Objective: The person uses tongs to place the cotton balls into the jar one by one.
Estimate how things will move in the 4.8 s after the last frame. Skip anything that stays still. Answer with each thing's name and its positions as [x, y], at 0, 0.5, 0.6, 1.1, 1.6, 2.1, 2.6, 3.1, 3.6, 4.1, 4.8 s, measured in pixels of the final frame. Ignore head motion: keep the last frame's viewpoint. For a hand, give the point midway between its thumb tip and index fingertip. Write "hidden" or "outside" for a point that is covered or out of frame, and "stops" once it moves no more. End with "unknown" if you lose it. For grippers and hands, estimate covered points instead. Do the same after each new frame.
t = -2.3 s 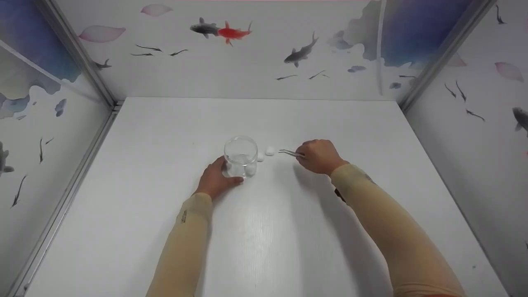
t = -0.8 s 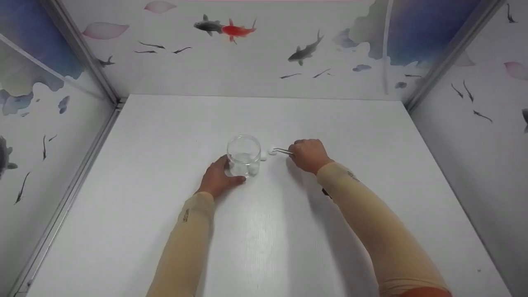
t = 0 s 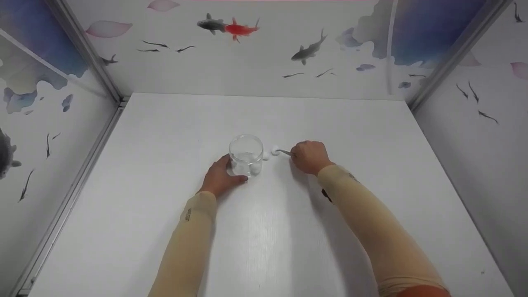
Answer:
curved metal tweezers: [287, 153] [296, 153] [297, 152] [297, 155] [293, 157] [290, 151] [277, 149] [270, 152] [273, 151] [283, 147] [287, 153]
white cotton ball: [276, 150] [283, 150] [284, 151] [283, 154] [279, 155] [274, 147] [260, 145] [253, 151] hidden hidden hidden
right hand: [297, 156] [305, 156] [306, 157] [306, 159] [303, 160] [299, 154] [288, 153] [282, 156] [285, 156] [293, 152] [296, 157]

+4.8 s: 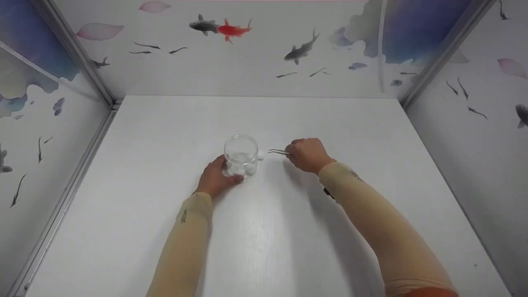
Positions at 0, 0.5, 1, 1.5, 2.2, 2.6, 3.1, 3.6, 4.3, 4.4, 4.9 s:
curved metal tweezers: [281, 152] [276, 152] [273, 155] [274, 155] [287, 152] [287, 148] [282, 143] [270, 148] [267, 149] [268, 149] [273, 147]
white cotton ball: [261, 156] [261, 156] [261, 156] [261, 155] [273, 151] [272, 145] [264, 139] [253, 145] hidden hidden hidden
right hand: [291, 156] [286, 156] [283, 158] [284, 157] [297, 155] [297, 151] [290, 146] [280, 151] [279, 153] [280, 153] [285, 152]

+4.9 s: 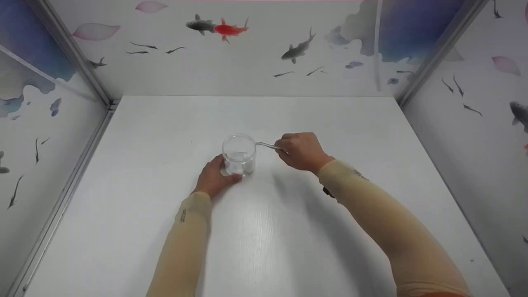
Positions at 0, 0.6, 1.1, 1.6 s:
curved metal tweezers: [271, 146] [282, 149] [282, 157] [282, 160]
right hand: [282, 151] [292, 154] [293, 161] [293, 165]

